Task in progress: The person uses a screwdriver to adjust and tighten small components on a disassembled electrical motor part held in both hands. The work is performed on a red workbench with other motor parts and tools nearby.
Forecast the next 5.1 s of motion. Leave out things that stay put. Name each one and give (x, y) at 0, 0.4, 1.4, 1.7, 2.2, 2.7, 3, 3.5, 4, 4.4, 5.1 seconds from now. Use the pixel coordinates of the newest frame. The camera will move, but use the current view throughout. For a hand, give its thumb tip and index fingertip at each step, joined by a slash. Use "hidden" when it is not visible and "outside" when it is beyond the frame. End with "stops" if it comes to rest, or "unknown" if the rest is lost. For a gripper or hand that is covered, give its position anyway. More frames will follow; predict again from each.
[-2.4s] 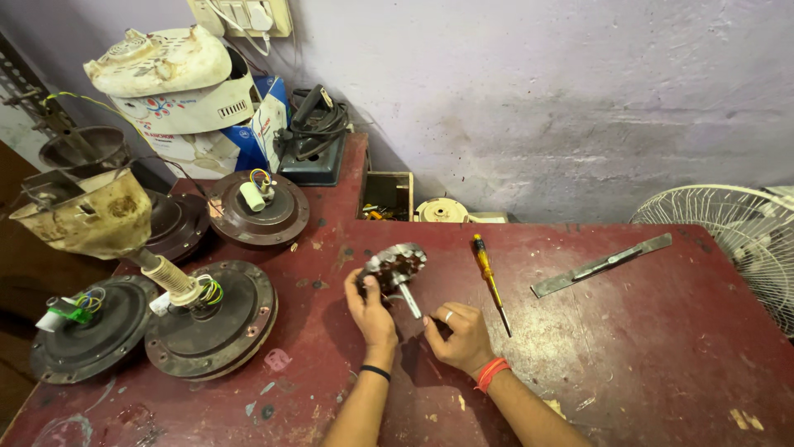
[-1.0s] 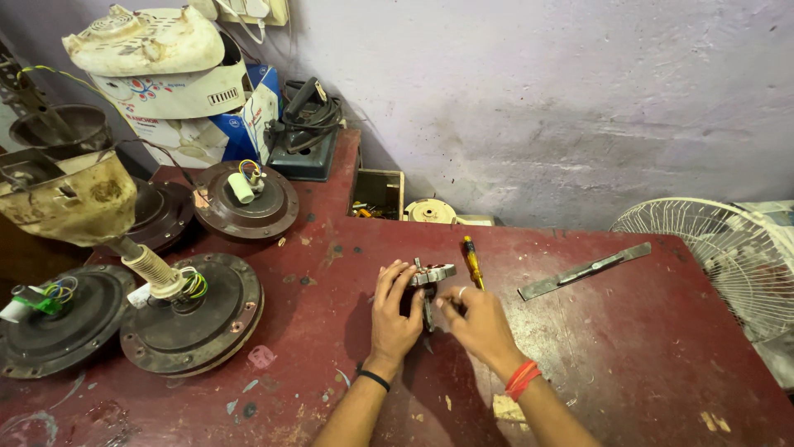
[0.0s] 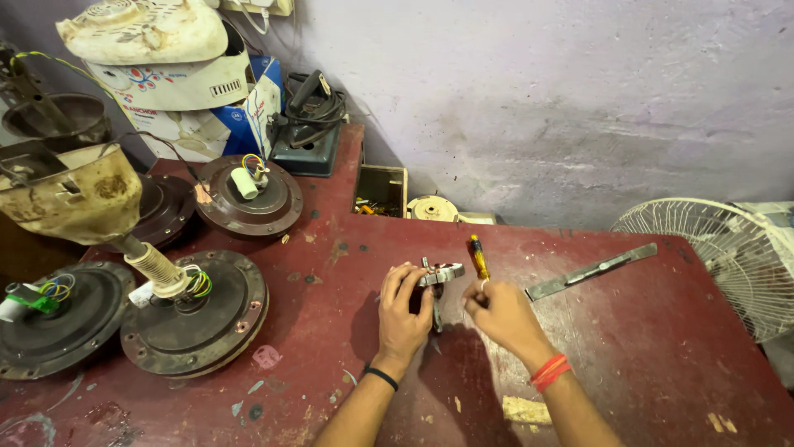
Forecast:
left hand: (429, 290)/(423, 271) (432, 287)/(424, 272) (435, 293)/(429, 271) (431, 299)/(432, 269) (429, 304)/(433, 276) (426, 305)/(430, 275) (428, 307)/(428, 272) (435, 301)/(431, 273) (439, 265)/(436, 268) (440, 271)/(438, 275) (445, 295)/(444, 275)
right hand: (467, 303)/(466, 301) (457, 267)/(462, 269) (443, 296)/(448, 289) (442, 293)/(443, 294) (438, 306)/(440, 301) (433, 298)/(432, 298) (437, 302)/(435, 302) (440, 301)/(440, 295) (436, 299)/(436, 294) (435, 297)/(437, 294) (439, 301)/(444, 302)

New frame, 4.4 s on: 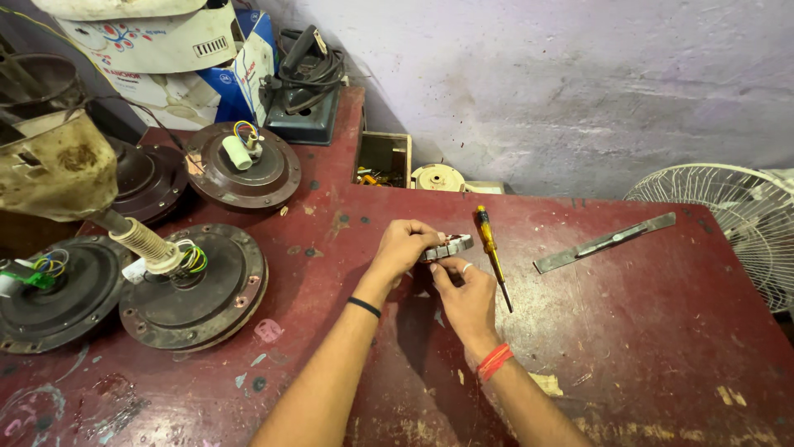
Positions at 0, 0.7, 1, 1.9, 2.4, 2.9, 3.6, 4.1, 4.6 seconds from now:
left hand: (441, 238)/(438, 242) (445, 263)/(444, 241) (446, 258)/(443, 240) (449, 258)/(440, 233) (448, 258)/(436, 239) (449, 257)/(439, 240) (442, 258)/(435, 226) (435, 262)/(448, 238) (437, 266)/(449, 239)
right hand: (435, 265)/(437, 262) (440, 269)/(445, 270) (441, 287)/(447, 289) (453, 293)/(453, 296) (471, 257)/(469, 261) (457, 233)/(460, 237) (443, 254)/(447, 246) (442, 259)/(446, 253) (444, 259)/(449, 256)

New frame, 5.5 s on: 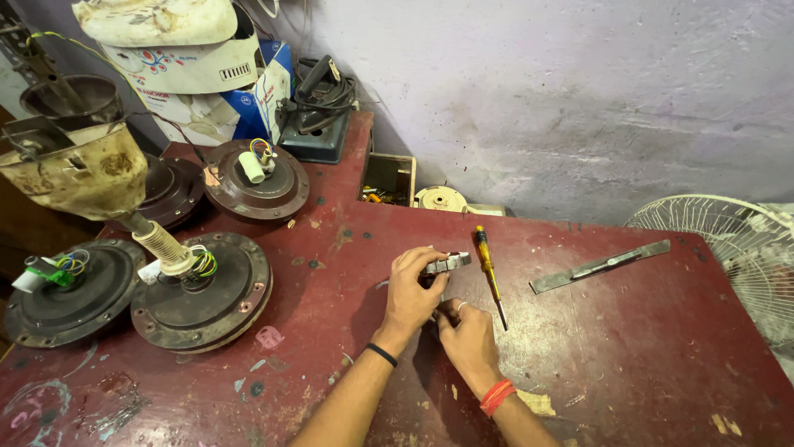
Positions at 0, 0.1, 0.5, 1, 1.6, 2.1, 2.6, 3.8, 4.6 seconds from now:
right hand: (441, 313)/(442, 308) (444, 317)/(444, 313) (436, 329)/(436, 325) (437, 285)/(441, 286) (473, 290)/(475, 297) (469, 329)/(462, 326) (492, 329)/(461, 325) (478, 266)/(483, 263) (452, 250)/(456, 248)

